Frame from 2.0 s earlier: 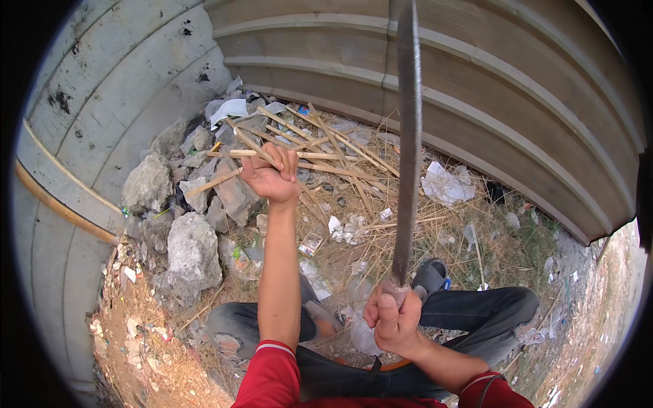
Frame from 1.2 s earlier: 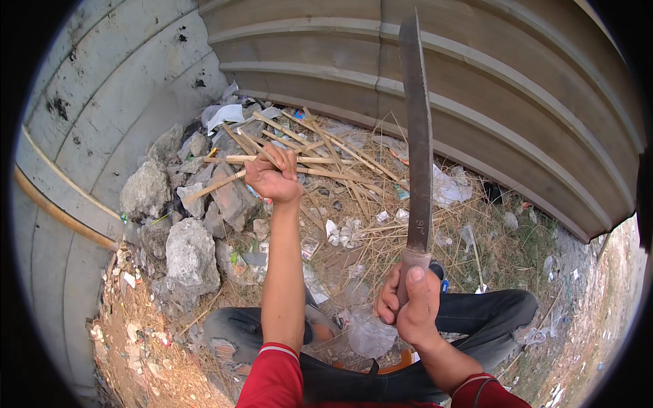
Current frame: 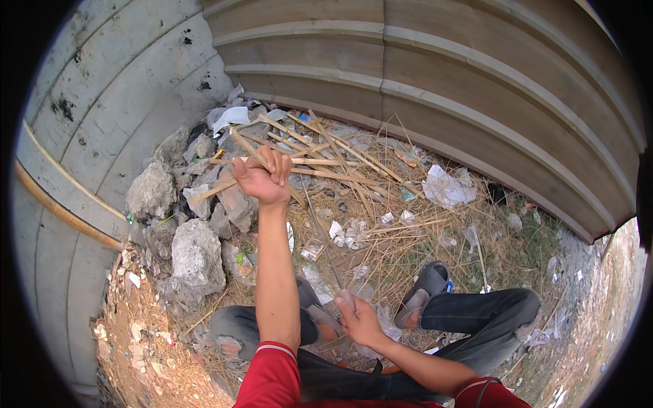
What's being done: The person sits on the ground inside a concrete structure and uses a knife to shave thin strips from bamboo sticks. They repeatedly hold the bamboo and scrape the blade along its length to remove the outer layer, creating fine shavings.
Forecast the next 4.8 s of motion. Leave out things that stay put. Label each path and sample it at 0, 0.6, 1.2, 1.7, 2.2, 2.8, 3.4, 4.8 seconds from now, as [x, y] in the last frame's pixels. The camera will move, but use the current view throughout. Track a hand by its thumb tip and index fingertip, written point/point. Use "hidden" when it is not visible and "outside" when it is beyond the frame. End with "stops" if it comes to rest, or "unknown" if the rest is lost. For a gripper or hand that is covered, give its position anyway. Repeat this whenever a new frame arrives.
machete: [326, 250] [316, 258] [345, 218] [375, 181] [389, 168] [319, 251] [332, 259] [325, 273]
long flat bamboo strip: [280, 180] [277, 181] [273, 201] [281, 194] [273, 194] [282, 190] [278, 193] [260, 213]
left hand: [227, 159]/[265, 172] [233, 169]/[268, 169] [235, 172]/[256, 179] [244, 165]/[267, 184] [233, 168]/[258, 185] [242, 165]/[265, 182] [236, 170]/[264, 184] [214, 190]/[241, 201]
right hand: [338, 301]/[342, 312] [325, 293]/[330, 305] [359, 273]/[359, 290] [364, 278]/[358, 297] [368, 284]/[359, 298] [347, 297]/[351, 315] [336, 302]/[340, 317] [330, 308]/[332, 321]

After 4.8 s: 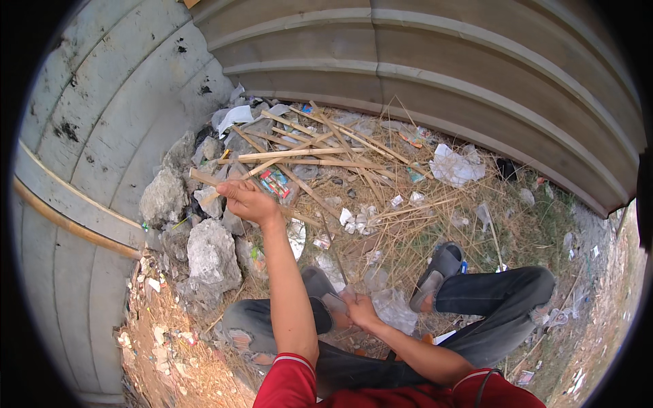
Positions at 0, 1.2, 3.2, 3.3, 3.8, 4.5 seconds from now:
machete: [336, 260] [482, 226] stops
long flat bamboo strip: [263, 204] [271, 203] [227, 271] [235, 261] [294, 223] [349, 193]
blue utility knife: [463, 267] hidden [315, 193] [343, 180] [350, 202] [377, 194]
left hand: [217, 187]/[244, 195] [206, 191]/[236, 196] [161, 333]/[190, 312] [162, 338]/[188, 318] [184, 347]/[221, 332] [569, 373]/[531, 347]
right hand: [343, 295]/[346, 308] [468, 268]/[471, 266] [307, 200]/[311, 192] [322, 181]/[335, 170] [313, 174]/[331, 183] [345, 171]/[356, 181]

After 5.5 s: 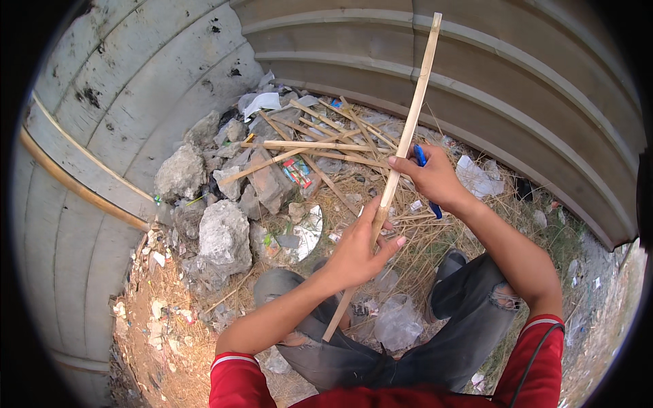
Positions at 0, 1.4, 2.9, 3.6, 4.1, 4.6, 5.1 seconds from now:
long flat bamboo strip: [393, 182] [390, 227] [417, 253] [371, 206] [390, 246] [366, 243] [397, 241]
blue utility knife: [426, 180] [462, 139] [514, 144] [389, 224] [474, 159] [502, 157] [482, 134]
left hand: [402, 239]/[384, 197] [372, 267]/[379, 243] [357, 309]/[368, 283] [364, 233]/[372, 214] [363, 284]/[373, 264] [344, 286]/[352, 264] [364, 296]/[375, 272]
right hand: [392, 161]/[398, 170] [456, 128]/[464, 142] [507, 136]/[509, 149] [377, 228]/[389, 224] [464, 155]/[471, 160] [497, 145]/[503, 153] [460, 128]/[462, 131]

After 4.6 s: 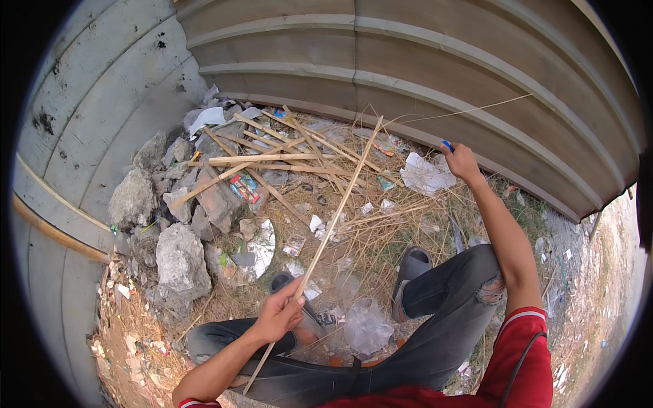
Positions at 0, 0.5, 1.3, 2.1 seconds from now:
long flat bamboo strip: [318, 255] [349, 249] [343, 240] [329, 265]
blue utility knife: [452, 151] [428, 132] [382, 179] [397, 156]
left hand: [302, 301]/[307, 277] [324, 309]/[332, 283] [347, 255]/[350, 239] [334, 263]/[332, 245]
right hand: [445, 140]/[453, 147] [405, 127]/[407, 130] [351, 174]/[353, 170] [386, 159]/[394, 157]

